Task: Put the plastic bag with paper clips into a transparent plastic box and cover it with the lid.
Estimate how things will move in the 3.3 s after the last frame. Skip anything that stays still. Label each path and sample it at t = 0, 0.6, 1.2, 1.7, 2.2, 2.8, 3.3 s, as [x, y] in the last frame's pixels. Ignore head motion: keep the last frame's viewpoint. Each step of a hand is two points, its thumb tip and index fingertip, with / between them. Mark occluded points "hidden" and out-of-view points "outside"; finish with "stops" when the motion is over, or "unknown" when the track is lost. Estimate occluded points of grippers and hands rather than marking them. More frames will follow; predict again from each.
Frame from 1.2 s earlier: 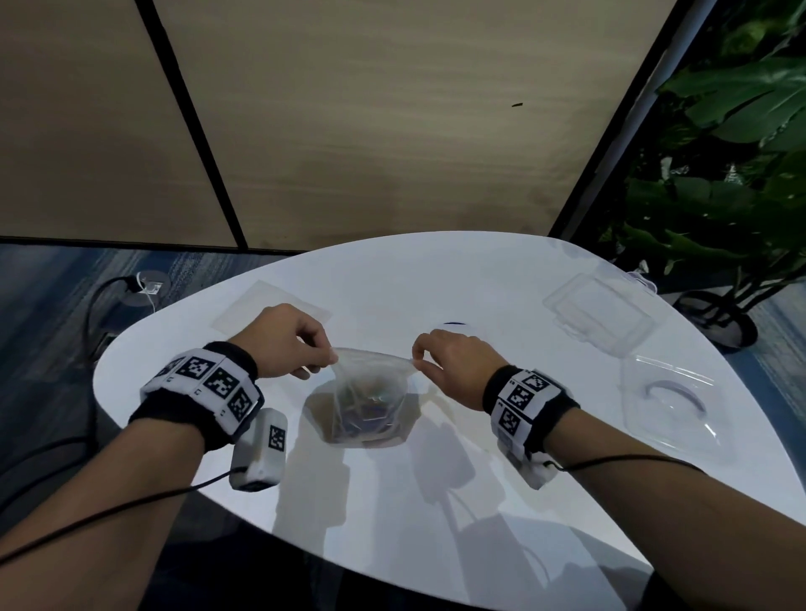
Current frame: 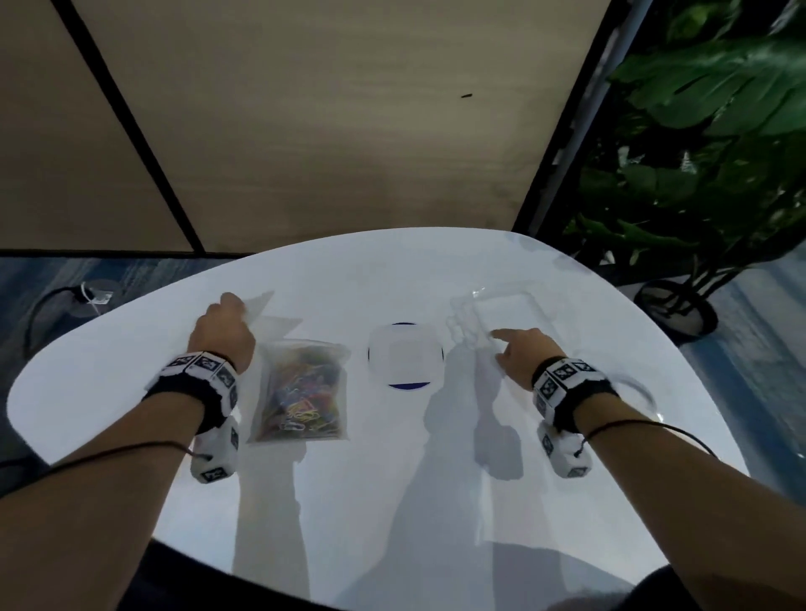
transparent plastic box: [506, 319] [463, 390] [448, 380] [433, 385] stops
transparent lid with handle: [630, 398] [630, 398] [628, 398] [602, 337] [450, 369] [444, 375] [448, 381]
translucent plastic insert tray: [249, 314] [450, 357] [455, 379] [447, 380] hidden hidden hidden
left hand: [236, 325]/[236, 313] [418, 333]/[446, 324] [431, 376]/[456, 356] [417, 379]/[463, 362] [380, 334]/[380, 338] [403, 391]/[385, 350] [402, 385]/[382, 374]
right hand: [500, 352]/[491, 331] [571, 363]/[598, 347] [589, 405]/[674, 387] [633, 318]/[631, 278] [479, 364]/[486, 335] [494, 354]/[492, 336] [488, 381]/[498, 365]

